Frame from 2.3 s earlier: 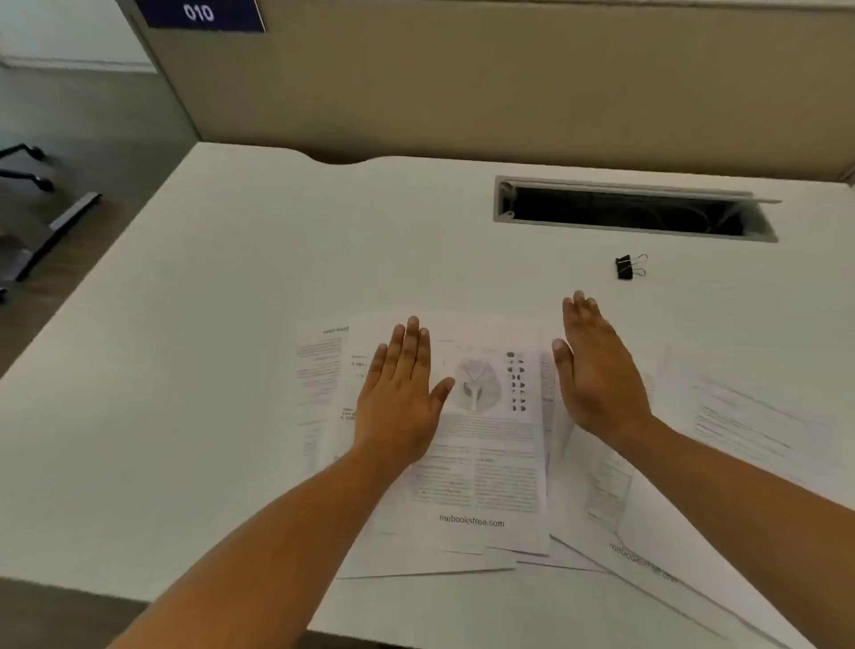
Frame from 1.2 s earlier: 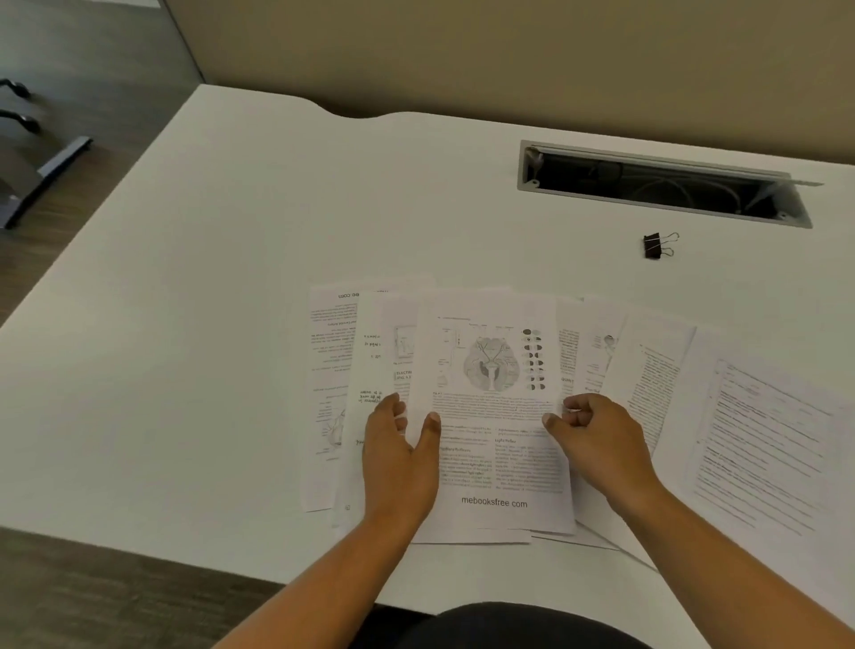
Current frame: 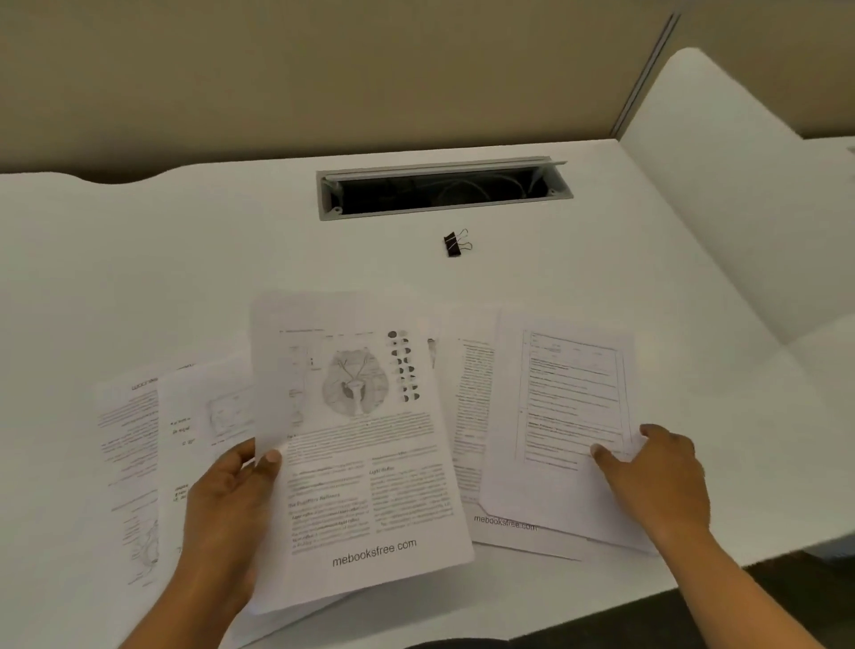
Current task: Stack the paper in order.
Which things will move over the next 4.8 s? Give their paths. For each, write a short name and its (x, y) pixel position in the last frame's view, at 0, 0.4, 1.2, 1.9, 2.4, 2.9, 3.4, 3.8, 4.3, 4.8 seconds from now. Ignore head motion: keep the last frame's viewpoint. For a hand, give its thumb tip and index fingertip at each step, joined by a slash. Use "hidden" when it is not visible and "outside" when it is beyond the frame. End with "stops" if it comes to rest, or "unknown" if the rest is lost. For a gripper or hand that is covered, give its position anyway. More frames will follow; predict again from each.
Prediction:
printed sheet with brain diagram: (355, 442) (361, 439) (327, 427) hidden hidden hidden hidden hidden hidden hidden
printed sheet with boxed question table: (568, 419) (569, 422) (485, 380) (405, 426) (372, 418) (354, 428) (332, 424) (319, 423) hidden hidden
printed sheet with funnel-shaped illustration: (470, 415) (470, 415) (470, 415) (470, 415) (470, 415) (509, 441) (550, 378) (514, 338) (372, 430) (380, 426)
left hand: (274, 449)/(284, 442) (278, 448)/(288, 439) (293, 439)/(302, 426) (287, 425)/(317, 413) (278, 431)/(284, 409) (258, 445)/(263, 421) (242, 444)/(248, 419) (239, 442)/(246, 417) (285, 450)/(304, 436) (240, 446)/(272, 440)
right hand: (591, 446)/(641, 429) (623, 450)/(643, 443) (571, 419)/(568, 414) (490, 416)/(473, 403) (561, 412)/(552, 407) (542, 442)/(584, 425) (611, 403)/(613, 402) (583, 361)/(578, 362) (457, 390)/(462, 398) (454, 404)/(439, 401)

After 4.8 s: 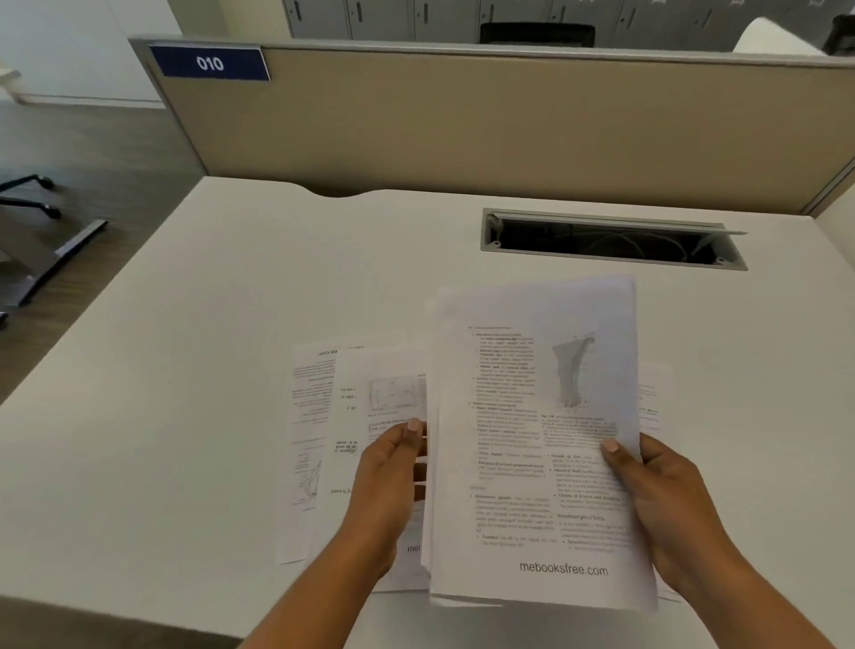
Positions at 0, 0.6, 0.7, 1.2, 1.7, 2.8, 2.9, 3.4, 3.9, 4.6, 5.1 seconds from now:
printed sheet with funnel-shaped illustration: (537, 439) (556, 460) (555, 460) (542, 456) (504, 455) hidden hidden hidden hidden hidden hidden
handwritten notes sheet: (343, 444) (342, 436) (338, 437) (307, 420) (207, 387) (478, 401) (483, 407) (504, 413) (521, 434) (522, 444) (535, 435)
printed sheet with two anatomical drawings: (306, 448) (306, 448) (306, 448) (306, 448) (306, 448) (306, 448) (306, 448) (306, 448) (319, 391) (287, 388) (305, 343)
printed sheet with line graph: (394, 404) (394, 404) (394, 404) (381, 432) (367, 461) stops
left hand: (417, 420)/(439, 423) (392, 491)/(323, 474) (383, 487)/(327, 471) (288, 426)/(309, 426) (115, 407)/(136, 393) (404, 402)/(409, 387) (411, 407)/(417, 388) (368, 396)/(360, 394) (355, 440)/(298, 432) (250, 371)/(260, 368) (239, 326)/(253, 318)
right hand: (604, 442)/(588, 435) (618, 465)/(610, 459) (614, 463)/(609, 457) (606, 460)/(600, 453) (565, 454)/(559, 442) (550, 425)/(540, 408) (563, 410)/(540, 407) (578, 427)/(560, 420) (619, 462)/(591, 449) (595, 464)/(585, 456) (591, 449)/(576, 439)

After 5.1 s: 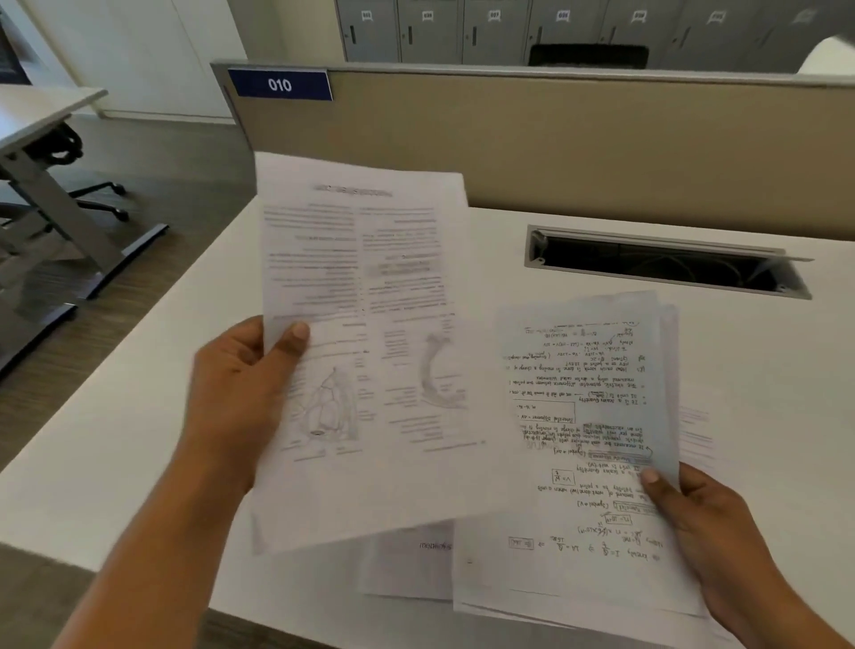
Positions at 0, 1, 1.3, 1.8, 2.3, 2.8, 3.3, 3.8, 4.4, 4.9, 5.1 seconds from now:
printed sheet with two anatomical drawings: (370, 348) (542, 408) (599, 366) (601, 379) (515, 402) (498, 410) (484, 405) (498, 414) (483, 325) hidden hidden
printed sheet with eye nerve pathway diagram: (697, 435) (697, 435) (697, 435) (697, 435) (697, 435) (663, 483) (704, 450) (737, 369) (601, 403) (606, 420) (586, 409)
left hand: (308, 328)/(320, 322) (504, 397)/(506, 375) (527, 373)/(527, 339) (533, 368)/(535, 357) (459, 391)/(464, 389) (445, 402)/(448, 399) (432, 402)/(433, 397) (453, 406)/(457, 403) (516, 408)/(521, 411) (503, 411)/(519, 404) (488, 407)/(502, 401)
right hand: (640, 474)/(624, 463) (629, 444)/(610, 436) (632, 416)/(638, 401) (651, 400)/(640, 395) (695, 473)/(743, 485) (664, 516)/(730, 520) (726, 488)/(731, 480) (747, 423)/(734, 403) (632, 428)/(643, 404) (629, 451)/(645, 421) (666, 427)/(647, 427)

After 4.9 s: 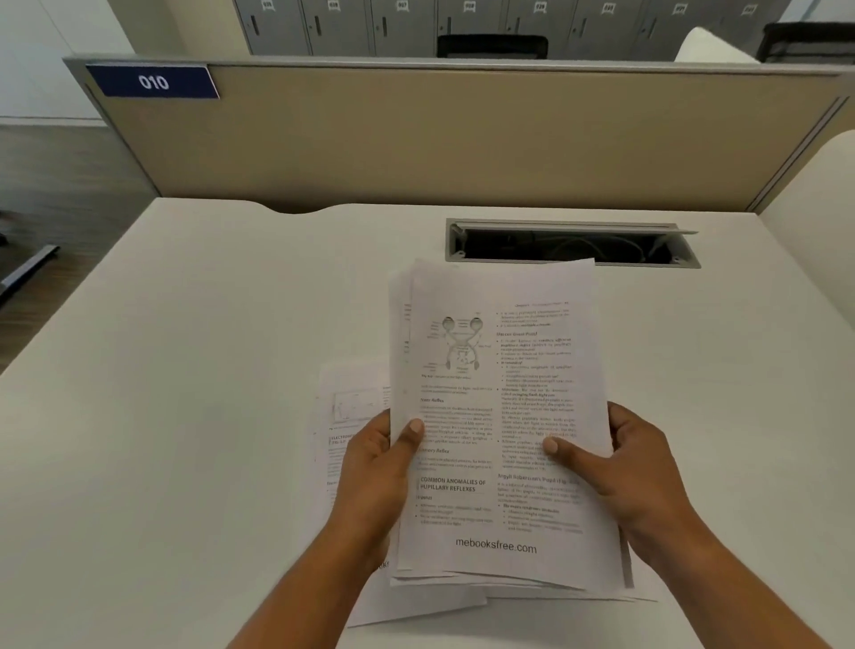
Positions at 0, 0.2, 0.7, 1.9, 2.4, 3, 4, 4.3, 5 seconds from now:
printed sheet with eye nerve pathway diagram: (505, 422) (487, 412) (421, 429) (427, 421) hidden hidden hidden hidden hidden
printed sheet with eye photographs: (512, 446) (512, 446) (559, 475) (614, 360) (493, 426) (502, 396) (527, 380) (511, 363) (558, 418)
left hand: (419, 419)/(436, 409) (404, 417)/(419, 408) (347, 439)/(361, 429) (360, 427)/(375, 416) (406, 427)/(420, 415) (435, 406)/(442, 383) (463, 386)/(477, 388) (452, 360)/(453, 343) (383, 489)/(320, 477)
right hand: (542, 442)/(555, 409) (572, 414)/(559, 414) (577, 506)/(635, 493) (673, 410)/(664, 396) (568, 430)/(567, 429) (570, 422)/(570, 405) (546, 426)/(550, 394) (578, 428)/(567, 418) (591, 482)/(585, 472)

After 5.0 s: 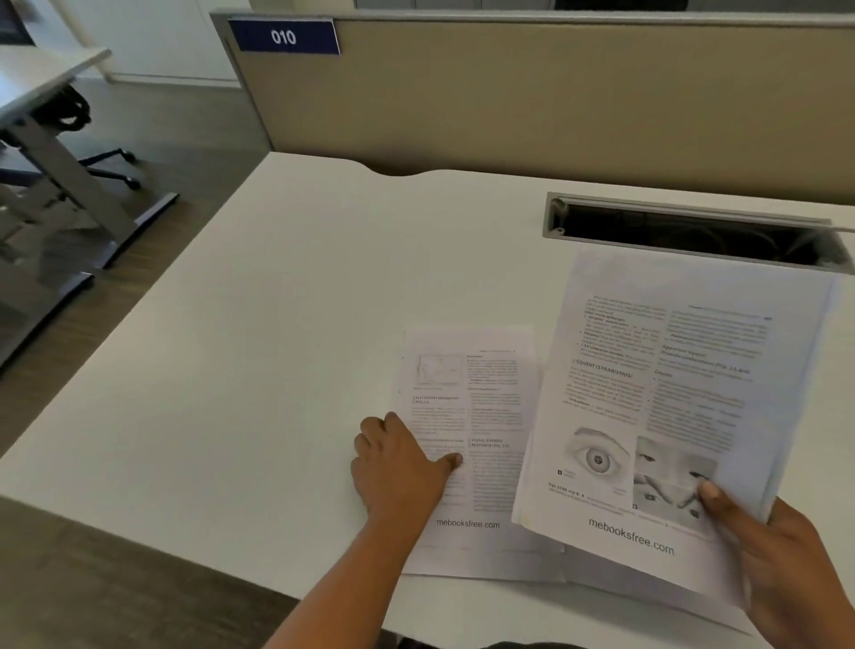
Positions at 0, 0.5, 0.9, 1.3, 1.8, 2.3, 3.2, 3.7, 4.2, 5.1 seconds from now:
printed sheet with eye photographs: (661, 415) (660, 400) (679, 408) (681, 405) (671, 388) (695, 335) hidden hidden hidden hidden
printed sheet with line graph: (468, 442) (457, 403) (448, 381) (418, 355) (586, 283) (616, 332) (606, 384) (614, 393) (616, 404) (660, 421)
printed exam question sheet: hidden hidden (445, 511) (445, 511) (445, 511) (445, 511) (445, 511) (445, 511) (458, 421) (453, 402)
left hand: (461, 452)/(401, 429) (449, 421)/(389, 391) (422, 391)/(413, 395) (367, 361)/(377, 368) (429, 329)/(445, 332) (501, 352)/(481, 334) (450, 368)/(421, 366) (446, 455)/(379, 424) (445, 450)/(388, 417) (389, 392)/(399, 402)
right hand: (696, 488)/(690, 477) (694, 475)/(692, 461) (714, 483)/(706, 464) (715, 469)/(710, 460) (660, 442)/(655, 432) (645, 424)/(623, 412) (672, 430)/(656, 419) (681, 445)/(663, 434) (687, 455)/(670, 445) (726, 477)/(710, 465)

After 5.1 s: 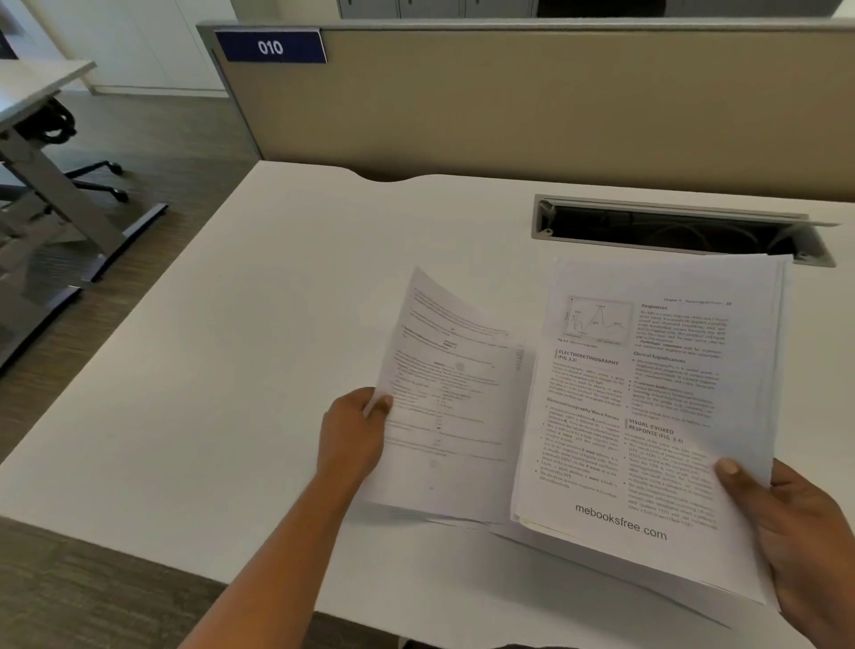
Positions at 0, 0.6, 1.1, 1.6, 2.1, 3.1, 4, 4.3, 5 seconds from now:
printed sheet with line graph: (648, 412) (685, 421) hidden hidden hidden hidden hidden hidden hidden
printed exam question sheet: (448, 401) (551, 331) (617, 375) (636, 317) (667, 344) (705, 416) (697, 422) (694, 422) (685, 422)
small bunch of printed sheets: (588, 555) (588, 555) (588, 555) (588, 555) (588, 555) (588, 555) (508, 419) (513, 428) (501, 433)
left hand: (384, 396)/(395, 405) (431, 356)/(448, 352) (496, 376)/(483, 357) (534, 369)/(545, 344) (558, 375)/(558, 343) (487, 436)/(439, 420) (475, 430)/(458, 442) (463, 408)/(474, 435) (460, 421)/(456, 431)
right hand: (714, 466)/(699, 455) (693, 468)/(676, 459) (658, 448)/(650, 440) (703, 396)/(656, 381) (647, 399)/(663, 354) (744, 453)/(732, 445) (745, 457)/(734, 447) (741, 459)/(731, 451) (738, 459)/(722, 449)

